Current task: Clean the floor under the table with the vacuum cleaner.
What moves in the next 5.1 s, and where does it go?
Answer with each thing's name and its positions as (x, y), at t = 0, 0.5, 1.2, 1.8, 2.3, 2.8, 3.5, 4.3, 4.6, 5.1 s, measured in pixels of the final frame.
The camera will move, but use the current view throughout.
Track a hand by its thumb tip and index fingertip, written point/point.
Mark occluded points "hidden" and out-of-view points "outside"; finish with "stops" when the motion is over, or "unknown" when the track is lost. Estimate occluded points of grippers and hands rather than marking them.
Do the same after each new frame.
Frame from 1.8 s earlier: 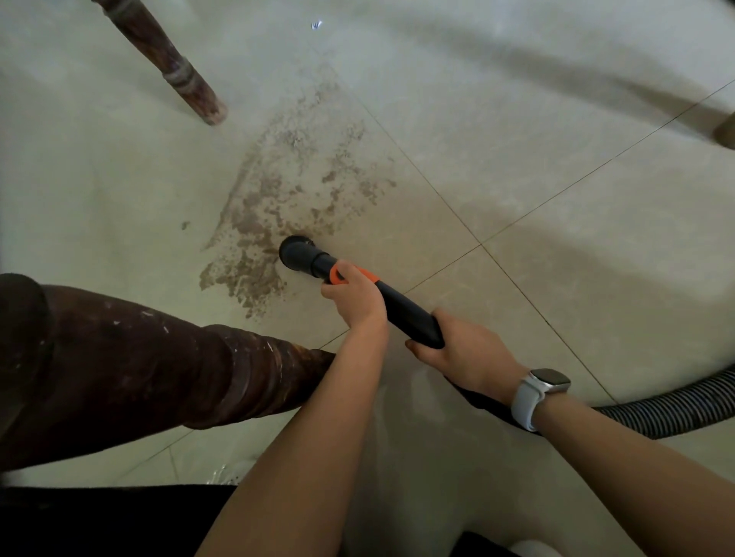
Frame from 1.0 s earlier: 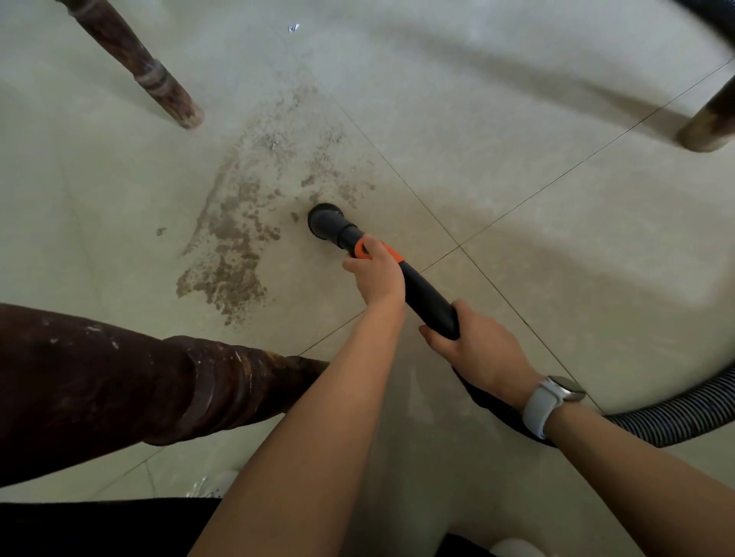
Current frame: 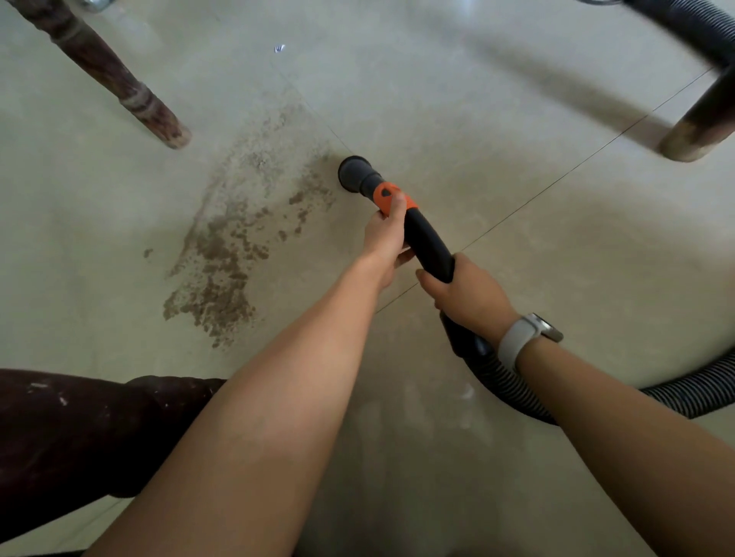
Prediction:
black vacuum hose with orange-trimmed handle and brush nozzle: (421, 235) (413, 251) (381, 275) (376, 302) (346, 317) (348, 316) (379, 345) (338, 326) (336, 310) (364, 306)
left hand: (401, 193)/(404, 211) (392, 213)/(389, 226) (351, 237)/(348, 247) (345, 266)/(338, 273) (302, 289)/(307, 290) (309, 292)/(296, 297) (339, 319)/(313, 333) (290, 315)/(288, 313) (293, 294)/(289, 291) (323, 281)/(312, 281)
right hand: (417, 270)/(438, 274) (403, 282)/(415, 288) (370, 302)/(383, 307) (369, 332)/(383, 336) (347, 345)/(362, 340) (347, 350)/(362, 350) (381, 377)/(391, 376) (344, 353)/(362, 343) (346, 336)/(361, 329) (370, 337)/(388, 327)

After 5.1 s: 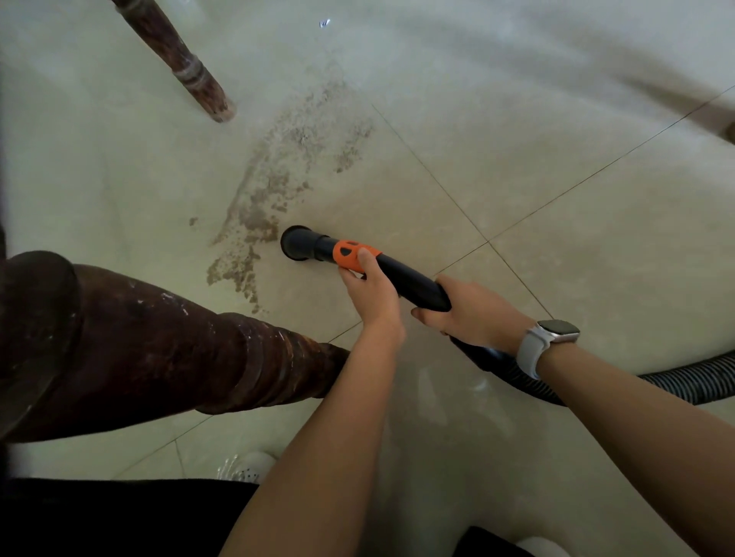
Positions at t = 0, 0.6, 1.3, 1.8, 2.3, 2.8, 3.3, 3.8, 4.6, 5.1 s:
black vacuum hose with orange-trimmed handle and brush nozzle: (404, 279) (416, 277) (450, 236) (440, 220) (444, 195) (460, 171) (507, 165) (503, 245) (585, 151) (551, 183)
left hand: (365, 252)/(352, 253) (362, 241)/(353, 245) (431, 188)/(409, 199) (425, 191)/(420, 205) (428, 173)/(433, 183) (435, 301)/(406, 259) (430, 310)/(407, 261) (430, 308)/(408, 280) (433, 318)/(413, 286) (429, 315)/(414, 286)
right hand: (411, 308)/(428, 301) (444, 339)/(459, 303) (455, 289)/(483, 273) (443, 263)/(470, 262) (449, 245)/(480, 240) (459, 223)/(487, 221) (503, 230)/(533, 225) (522, 317)/(558, 290) (556, 210)/(587, 218) (537, 248)/(570, 244)

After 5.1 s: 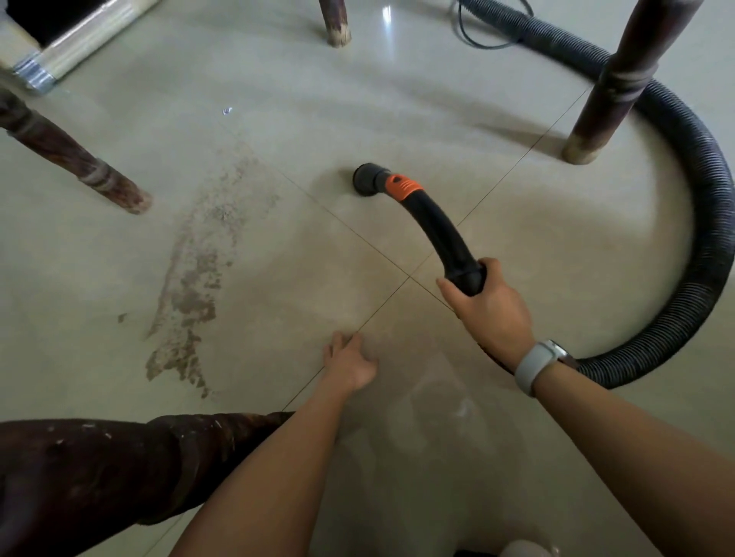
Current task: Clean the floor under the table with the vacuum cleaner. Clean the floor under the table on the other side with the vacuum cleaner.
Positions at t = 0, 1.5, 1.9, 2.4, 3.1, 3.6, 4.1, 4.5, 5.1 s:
black vacuum hose with orange-trimmed handle and brush nozzle: (436, 224) (368, 285) (593, 384) hidden hidden hidden hidden hidden outside
left hand: (374, 355)/(355, 331) (351, 330)/(359, 336) (581, 338)/(545, 368) unknown
right hand: (440, 279)/(466, 269) (393, 336)/(419, 312) outside unknown

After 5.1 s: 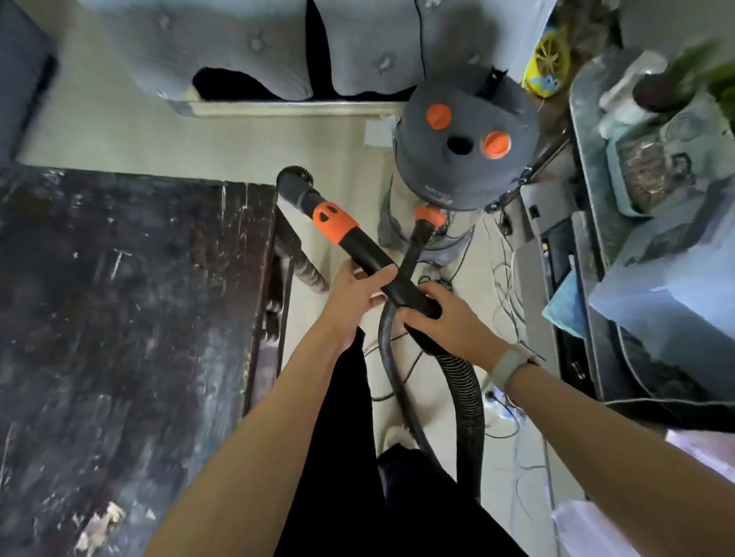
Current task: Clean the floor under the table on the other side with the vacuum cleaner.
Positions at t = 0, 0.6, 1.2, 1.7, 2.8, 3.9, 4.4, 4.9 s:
black vacuum hose with orange-trimmed handle and brush nozzle: (373, 258) (329, 105) (454, 20) outside outside (148, 148) (217, 241) (242, 243)
left hand: (393, 269)/(381, 261) (337, 98)/(341, 106) (474, 9)/(463, 22) outside outside (205, 139)/(218, 151) (262, 211)/(272, 227) (282, 220)/(302, 221)
right hand: (398, 313)/(407, 302) (343, 134)/(359, 136) (453, 58)/(465, 60) (475, 8)/(476, 24) outside (144, 134)/(144, 144) (203, 215)/(208, 225) (232, 218)/(234, 226)

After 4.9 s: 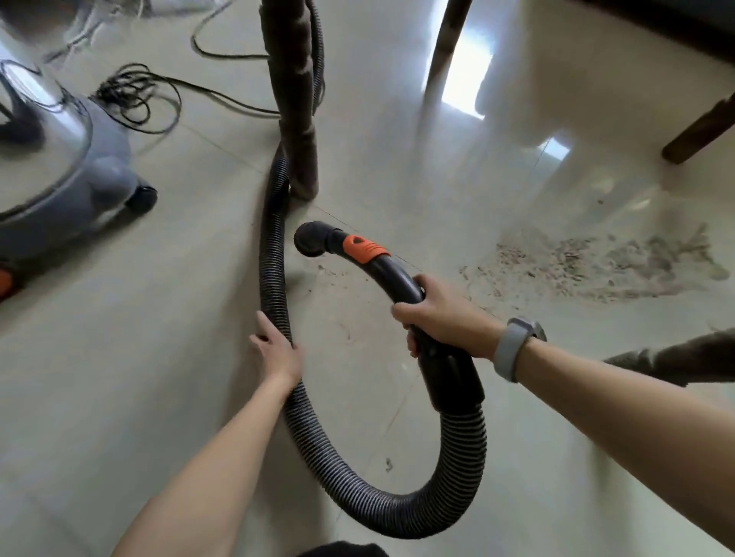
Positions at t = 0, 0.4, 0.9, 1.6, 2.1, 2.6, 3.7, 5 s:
black vacuum hose with orange-trimmed handle and brush nozzle: (399, 284) (363, 281) (294, 298) (341, 312) (334, 261) (355, 282) (292, 359) (253, 432)
left hand: (294, 344)/(257, 314) (153, 412)/(94, 393) (268, 399)/(218, 359) (268, 400)/(218, 356) (266, 400)/(218, 356) (266, 401)/(219, 357) (281, 394)/(289, 417) (255, 446)/(231, 480)
right hand: (394, 312)/(399, 298) (346, 303)/(358, 295) (285, 317)/(302, 306) (333, 336)/(346, 325) (328, 277)/(344, 270) (340, 300)/(353, 296) (288, 296)/(293, 315) (268, 385)/(266, 390)

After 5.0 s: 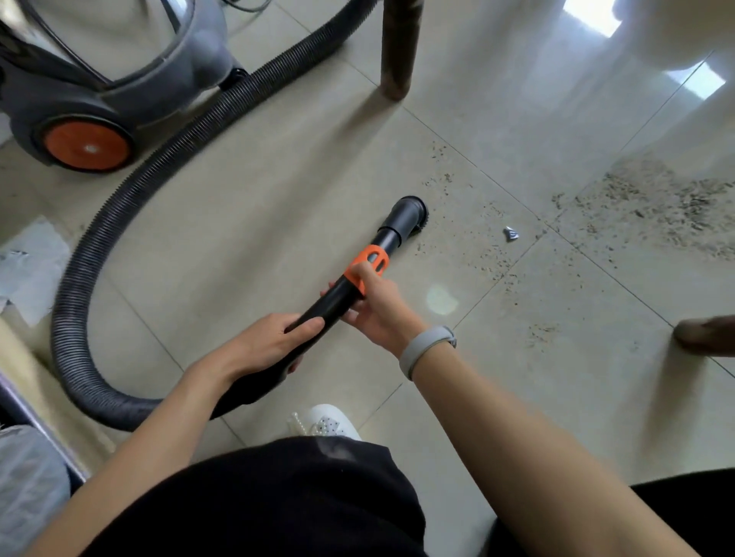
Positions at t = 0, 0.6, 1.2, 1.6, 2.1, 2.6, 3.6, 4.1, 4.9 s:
black vacuum hose with orange-trimmed handle and brush nozzle: (327, 308) (299, 307) (336, 352) (295, 315) (354, 275) (391, 195) (361, 280) (351, 317) (404, 261)
left hand: (331, 316)/(305, 343) (303, 314)/(283, 346) (336, 368)/(304, 385) (297, 328)/(280, 360) (356, 280)/(334, 315) (394, 196)/(375, 244) (364, 288)/(337, 317) (354, 327)/(320, 349) (408, 263)/(381, 294)
right hand: (344, 272)/(341, 276) (314, 259)/(316, 270) (365, 307)/(363, 316) (303, 270)/(306, 278) (373, 226)/(369, 239) (408, 148)/(407, 163) (382, 233)/(380, 244) (380, 271)/(375, 286) (434, 216)/(428, 232)

